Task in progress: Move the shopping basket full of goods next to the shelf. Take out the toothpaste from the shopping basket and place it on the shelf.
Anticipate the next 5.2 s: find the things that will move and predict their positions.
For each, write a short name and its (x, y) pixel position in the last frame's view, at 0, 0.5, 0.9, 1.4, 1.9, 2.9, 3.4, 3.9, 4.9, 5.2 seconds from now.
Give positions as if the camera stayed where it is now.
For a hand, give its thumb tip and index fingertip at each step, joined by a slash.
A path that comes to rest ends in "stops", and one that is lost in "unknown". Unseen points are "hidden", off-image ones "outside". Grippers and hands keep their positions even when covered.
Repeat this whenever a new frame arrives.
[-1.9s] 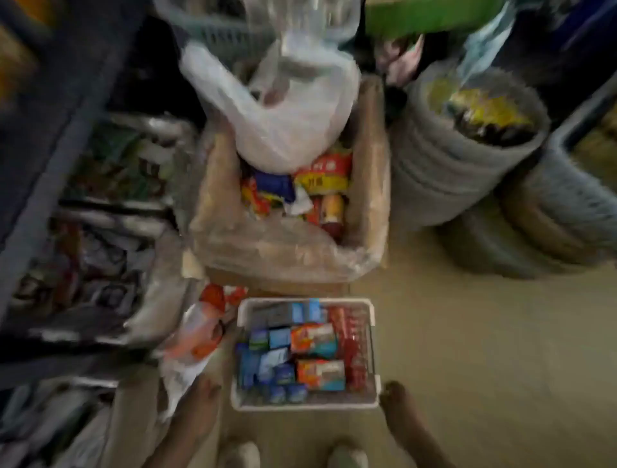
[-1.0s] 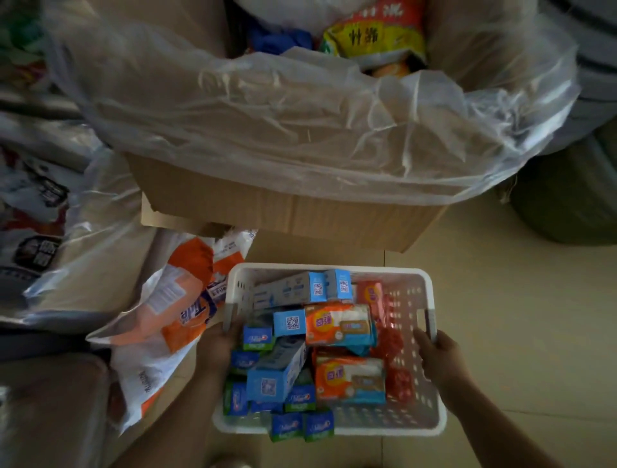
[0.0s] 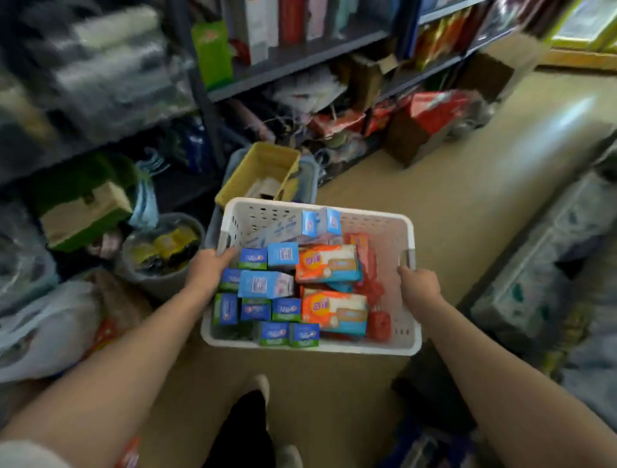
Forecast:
white plastic shopping basket: (313, 277) (414, 144) (488, 97) (534, 63) (571, 49) (601, 8) (572, 7) (529, 35) (523, 34) (523, 34)
light blue and white toothpaste box: (265, 285) (265, 285) (265, 285) (265, 285) (265, 285) (265, 285) (265, 285) (265, 285) (265, 285) (536, 15)
left hand: (239, 244)/(233, 256) (364, 108)/(354, 119) (450, 67)/(438, 79) (502, 37)/(490, 47) (541, 25)/(530, 35) outside/(568, 0) (553, 4)/(552, 11) (518, 28)/(514, 34) (526, 16)/(520, 17) (531, 14)/(524, 13)
right hand: (398, 268)/(395, 279) (479, 160)/(473, 167) (547, 109)/(540, 113) (585, 72)/(578, 78) outside/(614, 58) outside outside (539, 22)/(542, 21) (547, 3)/(536, 9) (545, 18)/(536, 14)

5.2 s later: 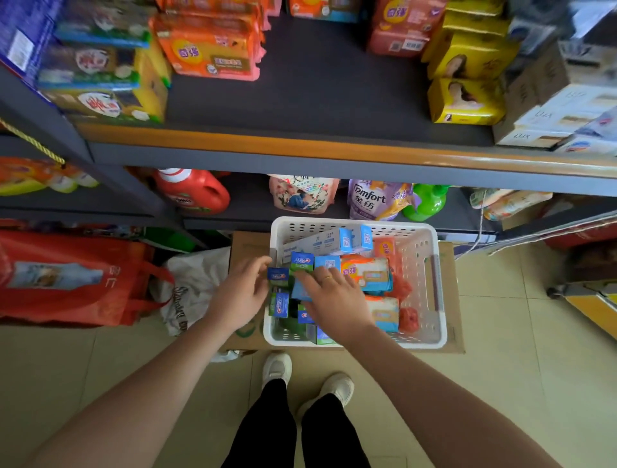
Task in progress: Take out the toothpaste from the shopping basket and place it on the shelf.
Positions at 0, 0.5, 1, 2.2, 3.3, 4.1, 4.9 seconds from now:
light blue and white toothpaste box: (302, 289) (337, 300) (350, 297) (231, 232) outside outside outside
light blue and white toothpaste box: (327, 263) (330, 265) (322, 280) outside outside outside outside
left hand: (267, 278)/(270, 256) (329, 272)/(326, 246) (298, 295)/(307, 265) outside outside outside outside
right hand: (311, 322)/(304, 285) (353, 290)/(375, 295) (381, 339)/(400, 328) (158, 361)/(203, 334) outside outside outside

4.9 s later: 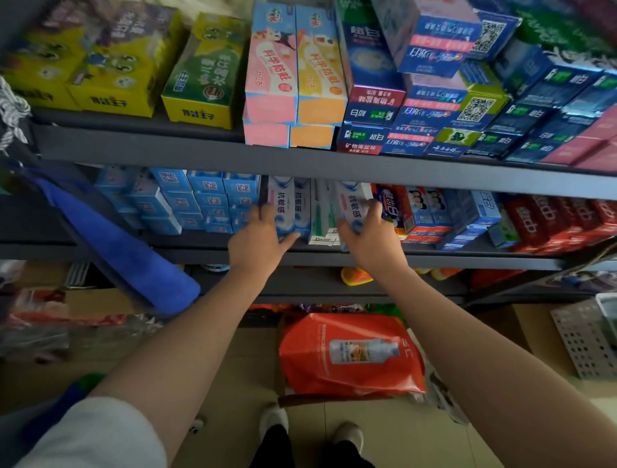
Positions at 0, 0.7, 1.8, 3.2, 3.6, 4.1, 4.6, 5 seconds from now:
light blue and white toothpaste box: (354, 207) (365, 229) (299, 213) hidden hidden hidden hidden hidden
light blue and white toothpaste box: outside outside outside outside outside outside outside (613, 317)
left hand: (296, 232)/(269, 206) (285, 259)/(254, 241) (255, 241)/(243, 239) outside outside outside outside (613, 317)/(606, 305)
right hand: (340, 217)/(364, 203) (367, 257)/(377, 249) (308, 245)/(306, 219) outside outside outside outside outside

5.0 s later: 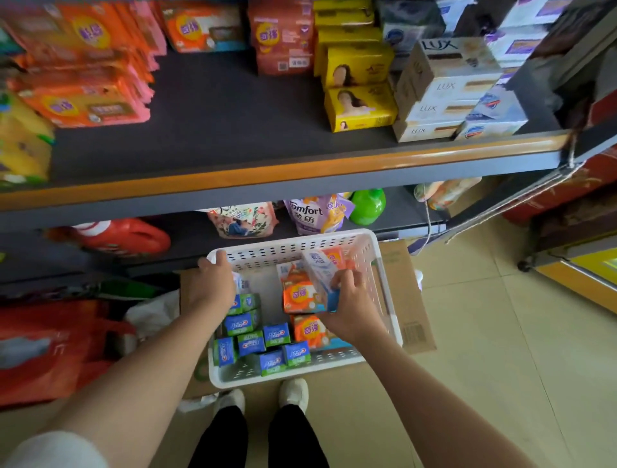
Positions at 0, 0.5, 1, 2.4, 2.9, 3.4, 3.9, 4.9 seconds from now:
light blue and white toothpaste box: (233, 282) (203, 271) outside outside outside outside outside hidden
light blue and white toothpaste box: (323, 273) (311, 271) outside outside outside outside outside hidden
left hand: (224, 283)/(218, 267) (168, 286)/(180, 266) outside outside outside outside outside outside
right hand: (318, 311)/(333, 287) (322, 298)/(334, 291) outside outside outside outside outside outside

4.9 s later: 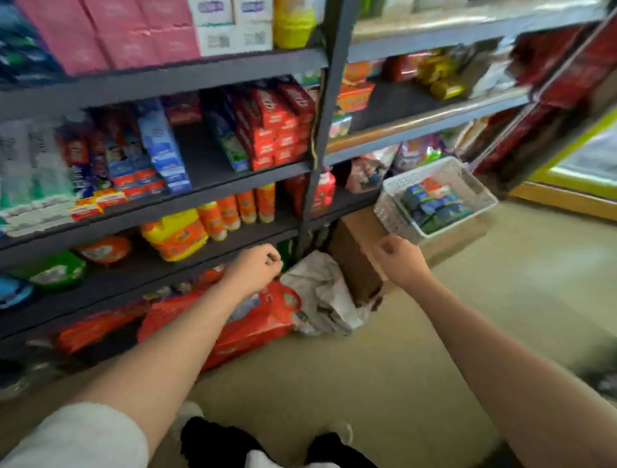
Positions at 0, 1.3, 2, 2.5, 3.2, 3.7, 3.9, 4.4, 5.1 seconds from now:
green and blue Crest toothpaste box: hidden (418, 188) (419, 186) (425, 183) (288, 286) (197, 216) (197, 191) (201, 164) (200, 155)
green and blue Crest toothpaste box: hidden (442, 207) (447, 215) (467, 175) (309, 234) (235, 165) (215, 157) (224, 164) (221, 154)
left hand: (281, 262)/(279, 261) (421, 175)/(407, 177) (418, 195)/(397, 195) (424, 201)/(404, 198) (295, 315)/(261, 319) (205, 248)/(172, 249) (202, 216)/(175, 216) (225, 188)/(204, 188) (200, 199)/(206, 178)
right hand: (376, 247)/(376, 248) (438, 208)/(436, 209) (438, 214)/(432, 213) (465, 174)/(476, 171) (354, 256)/(341, 229) (247, 187)/(257, 185) (226, 178)/(238, 170) (252, 199)/(237, 181) (253, 193)/(243, 182)

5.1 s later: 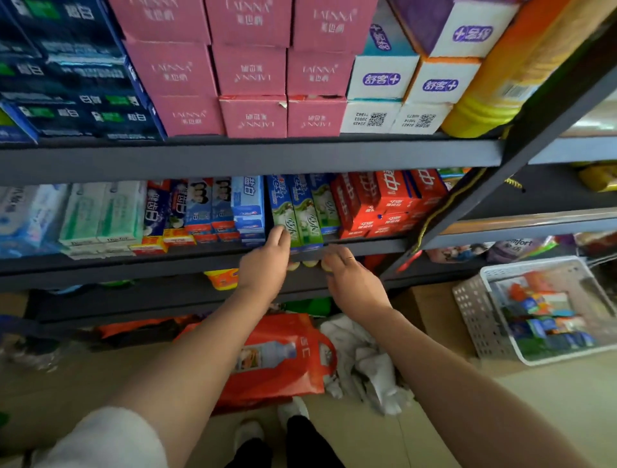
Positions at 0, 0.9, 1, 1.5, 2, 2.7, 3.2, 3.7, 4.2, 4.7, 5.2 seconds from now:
green and blue Crest toothpaste box: (520, 308) (520, 308) (520, 308) (519, 303) (513, 296) (503, 281) (349, 268) (278, 221) (280, 208) (276, 204) (275, 194)
green and blue Crest toothpaste box: (549, 328) (549, 328) (549, 328) (576, 315) (569, 324) (583, 289) (453, 310) (337, 229) (307, 204) (301, 204) (300, 199)
left hand: (268, 264)/(281, 238) (534, 322)/(530, 311) (539, 318)/(533, 307) (536, 304)/(527, 292) (523, 325)/(503, 317) (514, 308)/(482, 283) (346, 315)/(305, 286) (290, 270)/(274, 236) (287, 256)/(274, 220) (277, 258)/(277, 232) (281, 250)/(292, 226)
right hand: (331, 274)/(322, 254) (595, 345)/(583, 330) (585, 339)/(567, 320) (574, 312)/(586, 315) (580, 333)/(582, 320) (601, 298)/(582, 295) (510, 329)/(436, 304) (345, 254)/(327, 244) (321, 218)/(322, 229) (305, 246)/(311, 236) (344, 259)/(326, 221)

